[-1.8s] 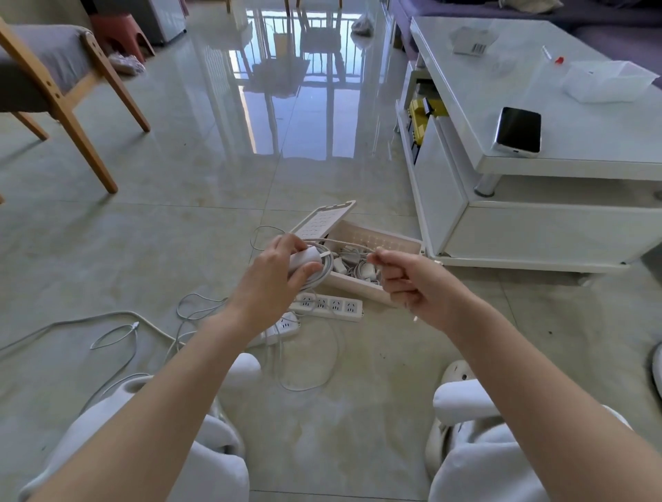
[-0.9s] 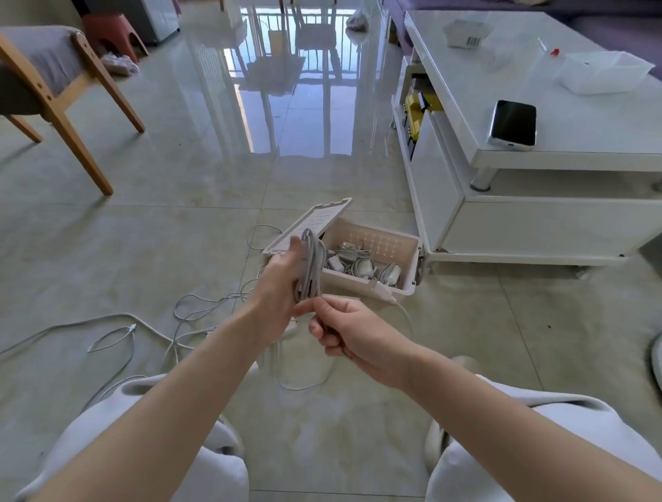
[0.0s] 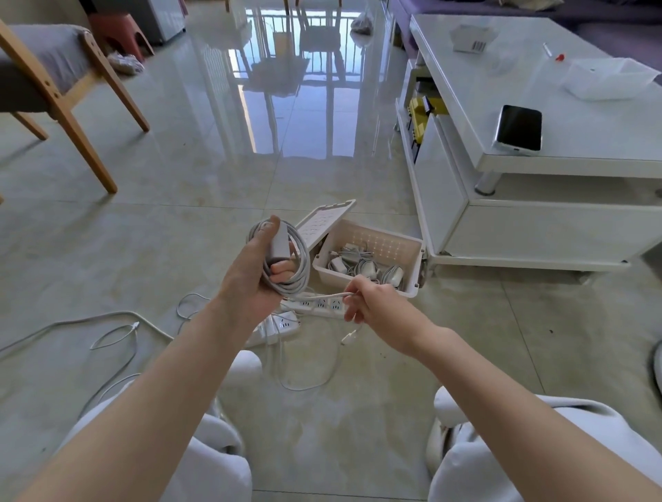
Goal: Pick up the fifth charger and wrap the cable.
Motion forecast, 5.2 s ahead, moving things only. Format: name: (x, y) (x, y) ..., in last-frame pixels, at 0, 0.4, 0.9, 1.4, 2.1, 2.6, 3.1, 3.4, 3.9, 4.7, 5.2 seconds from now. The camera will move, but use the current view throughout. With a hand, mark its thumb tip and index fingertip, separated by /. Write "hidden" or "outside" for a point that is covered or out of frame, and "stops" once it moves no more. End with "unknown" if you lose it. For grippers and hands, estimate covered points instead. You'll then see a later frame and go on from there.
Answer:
small white charger with cable: (281, 255) (303, 266) (309, 262) (308, 263) (318, 271) (321, 294) (331, 302) (316, 289) (300, 259) (319, 264) (327, 273)
left hand: (280, 217)/(281, 235) (302, 226)/(318, 257) (307, 224)/(325, 249) (300, 223)/(330, 248) (311, 234)/(334, 267) (314, 260)/(332, 291) (332, 264)/(337, 288) (318, 253)/(320, 282) (286, 223)/(306, 241) (306, 226)/(330, 251) (326, 236)/(337, 264)
right hand: (347, 293)/(344, 303) (357, 294)/(339, 281) (351, 280)/(341, 278) (335, 282)/(325, 286) (328, 290)/(318, 292) (318, 302)/(318, 293) (371, 256)/(358, 266) (372, 253)/(360, 259) (382, 268)/(370, 260) (356, 268)/(346, 276) (331, 287)/(338, 290)

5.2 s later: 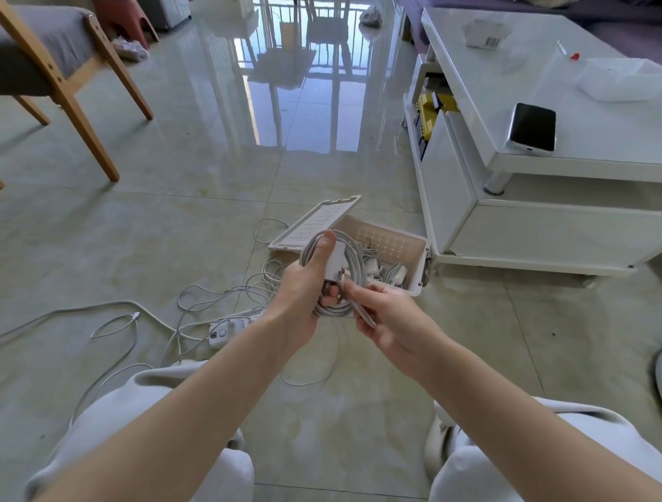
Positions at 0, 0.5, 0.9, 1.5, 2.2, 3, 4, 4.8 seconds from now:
small white charger with cable: (335, 269) (335, 275) (340, 278) (341, 276) (315, 255) (340, 272) (342, 283) (338, 290)
left hand: (335, 232)/(345, 261) (337, 237)/(346, 264) (343, 242)/(347, 263) (350, 244)/(350, 265) (329, 236)/(326, 251) (351, 246)/(359, 265) (356, 260)/(357, 283) (349, 268)/(345, 282)
right hand: (339, 284)/(346, 287) (337, 290)/(341, 280) (335, 293)/(338, 285) (370, 265)/(369, 265) (396, 244)/(397, 244) (351, 291)/(340, 280) (358, 300)/(349, 279) (350, 305)/(347, 279)

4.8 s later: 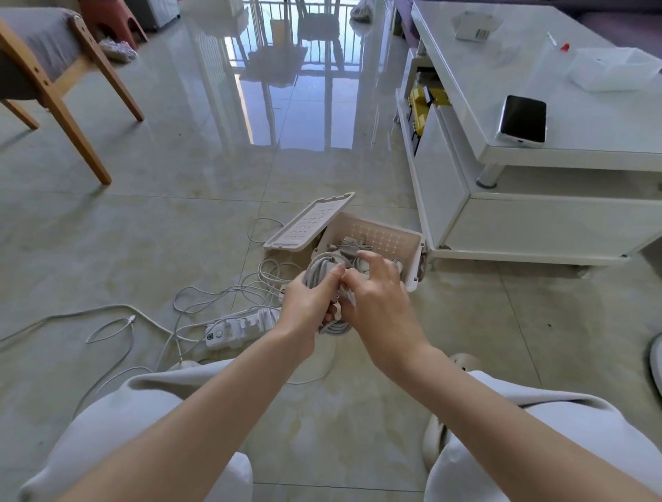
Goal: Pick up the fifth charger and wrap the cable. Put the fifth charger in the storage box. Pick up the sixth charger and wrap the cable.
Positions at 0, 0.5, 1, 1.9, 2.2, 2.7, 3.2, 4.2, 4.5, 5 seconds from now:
small white charger with cable: (331, 288) (328, 251) (333, 245) (352, 265) (375, 251) (379, 256) stops
large white charger with cable: (251, 323) hidden hidden hidden hidden hidden hidden (264, 329) (266, 329) (265, 321)
left hand: (342, 265)/(338, 280) (341, 227)/(341, 251) (337, 222)/(350, 242) (353, 258)/(343, 249) (344, 268)/(346, 258) (330, 275)/(350, 265) (317, 283)/(329, 269) (249, 321)/(250, 319) stops
right hand: (343, 302)/(339, 277) (343, 261)/(349, 260) (357, 211)/(359, 218) (360, 249)/(361, 262) (388, 241)/(382, 251) (388, 254)/(398, 243) (361, 280)/(348, 267) (263, 333)/(260, 314) stops

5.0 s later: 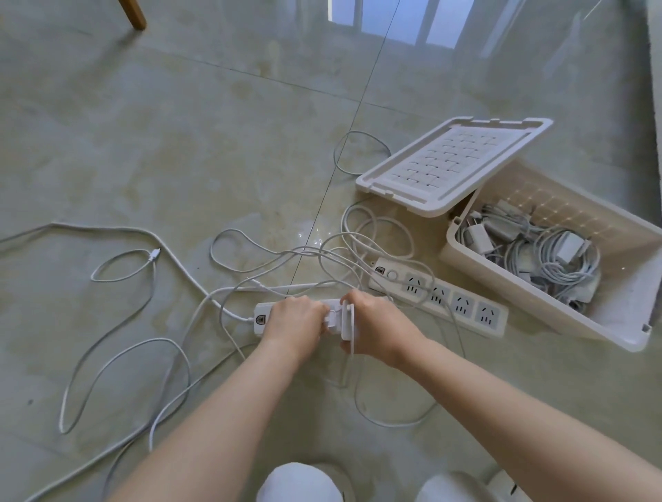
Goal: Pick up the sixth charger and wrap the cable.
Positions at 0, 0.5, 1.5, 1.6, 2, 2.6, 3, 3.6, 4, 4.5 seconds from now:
large white charger with cable: (348, 321) (368, 311) (599, 412) hidden hidden hidden hidden hidden hidden hidden
left hand: (319, 314)/(321, 309) (331, 310)/(333, 303) unknown
right hand: (343, 337)/(344, 303) (378, 313)/(353, 277) (619, 427)/(648, 346) unknown

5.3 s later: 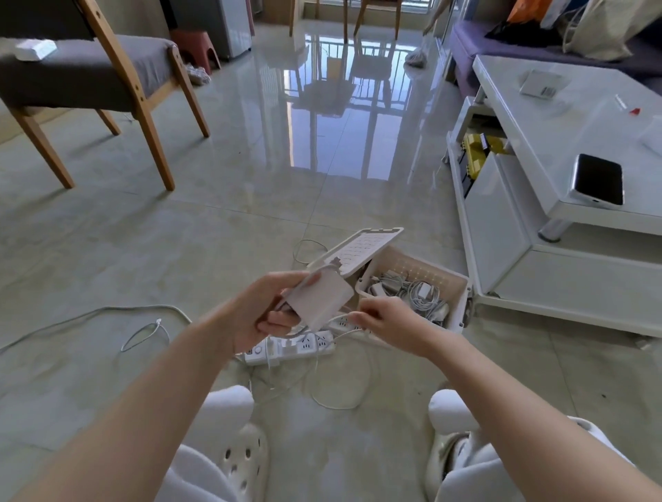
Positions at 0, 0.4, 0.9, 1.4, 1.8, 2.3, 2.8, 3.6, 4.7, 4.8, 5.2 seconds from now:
large white charger with cable: (318, 296) (321, 301) (278, 276) (302, 260) (308, 302) (306, 316) (310, 288) (308, 266) (316, 312) (313, 309) (318, 292)
left hand: (326, 282)/(321, 304) (328, 291)/(317, 297) (279, 257)/(276, 275) (297, 244)/(318, 263) (317, 283)/(313, 316) (321, 297)/(296, 314) (312, 287)/(297, 287) (296, 256)/(322, 264) (319, 312)/(302, 313) (311, 309)/(298, 307) (317, 271)/(311, 289)
right hand: (346, 316)/(367, 331) (348, 280)/(370, 291) (304, 323)/(296, 327) (314, 323)/(326, 334) (339, 322)/(349, 335) (327, 293)/(344, 306) (343, 291)/(345, 315) (305, 366)/(297, 383) (344, 327)/(343, 336) (341, 328)/(341, 339) (337, 311)/(324, 303)

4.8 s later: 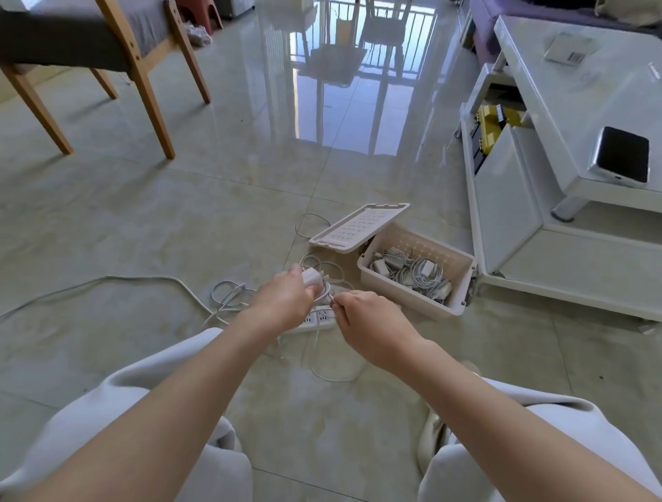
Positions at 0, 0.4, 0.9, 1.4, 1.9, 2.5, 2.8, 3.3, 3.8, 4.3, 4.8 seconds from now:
large white charger with cable: (312, 282) (318, 265) (317, 242) (325, 270) (314, 278) (317, 236) (319, 243) (309, 231) (319, 296) (299, 296) (304, 284)
left hand: (311, 282)/(297, 280) (317, 243)/(311, 261) (305, 233)/(331, 236) (341, 255)/(335, 280) (327, 266)/(302, 279) (321, 224)/(300, 233) (298, 221)/(329, 240) (317, 217)/(331, 233) (342, 266)/(323, 292) (314, 272)/(289, 292) (317, 255)/(303, 278)
right hand: (340, 302)/(340, 313) (336, 284)/(323, 275) (319, 326)/(308, 328) (356, 301)/(362, 316) (356, 274)/(364, 289) (340, 288)/(319, 275) (326, 315)/(309, 307) (343, 298)/(349, 318) (350, 279)/(366, 293) (354, 267)/(365, 275) (367, 263)/(369, 273)

